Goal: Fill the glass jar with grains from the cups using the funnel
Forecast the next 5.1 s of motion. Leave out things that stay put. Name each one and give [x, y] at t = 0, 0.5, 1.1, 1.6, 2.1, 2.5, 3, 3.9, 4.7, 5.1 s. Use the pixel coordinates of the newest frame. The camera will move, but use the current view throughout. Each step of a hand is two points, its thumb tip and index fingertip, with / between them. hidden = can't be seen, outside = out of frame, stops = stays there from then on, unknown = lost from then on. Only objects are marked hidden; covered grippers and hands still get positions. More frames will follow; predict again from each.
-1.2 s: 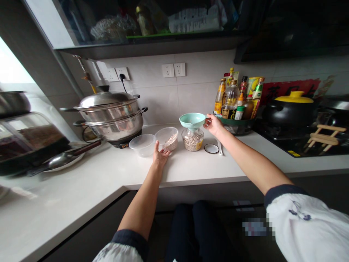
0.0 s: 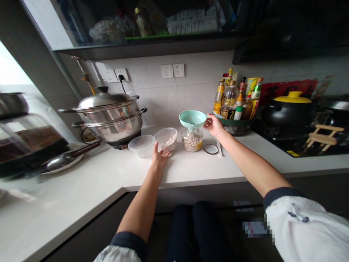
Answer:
clear plastic cup with grains: [166, 140] [166, 140] [166, 137] [161, 125] [158, 122] [162, 114] [171, 103] [177, 101] [180, 101] [180, 101]
left hand: [157, 142]/[159, 142] [157, 143]/[159, 142] [157, 139]/[159, 139] [151, 127]/[154, 127] [146, 123]/[150, 124] [151, 111]/[152, 114] [165, 97]/[160, 98] [182, 100]/[172, 92] [185, 103]/[176, 91] [186, 103]/[177, 90]

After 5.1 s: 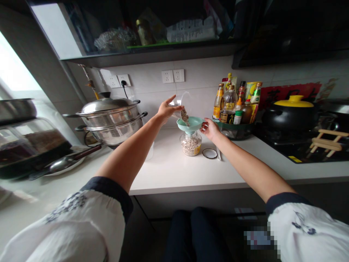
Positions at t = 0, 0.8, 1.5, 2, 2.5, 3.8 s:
clear plastic cup with grains: [179, 106] [180, 106] [180, 105] [172, 109] [165, 113] [162, 126]

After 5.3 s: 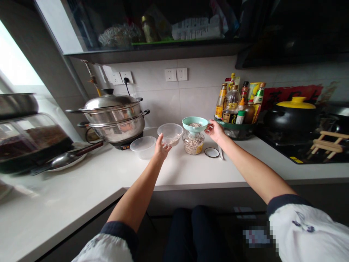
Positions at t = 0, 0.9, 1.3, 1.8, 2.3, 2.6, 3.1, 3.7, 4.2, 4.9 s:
left hand: [162, 135]/[162, 136] [162, 143]/[164, 143] stops

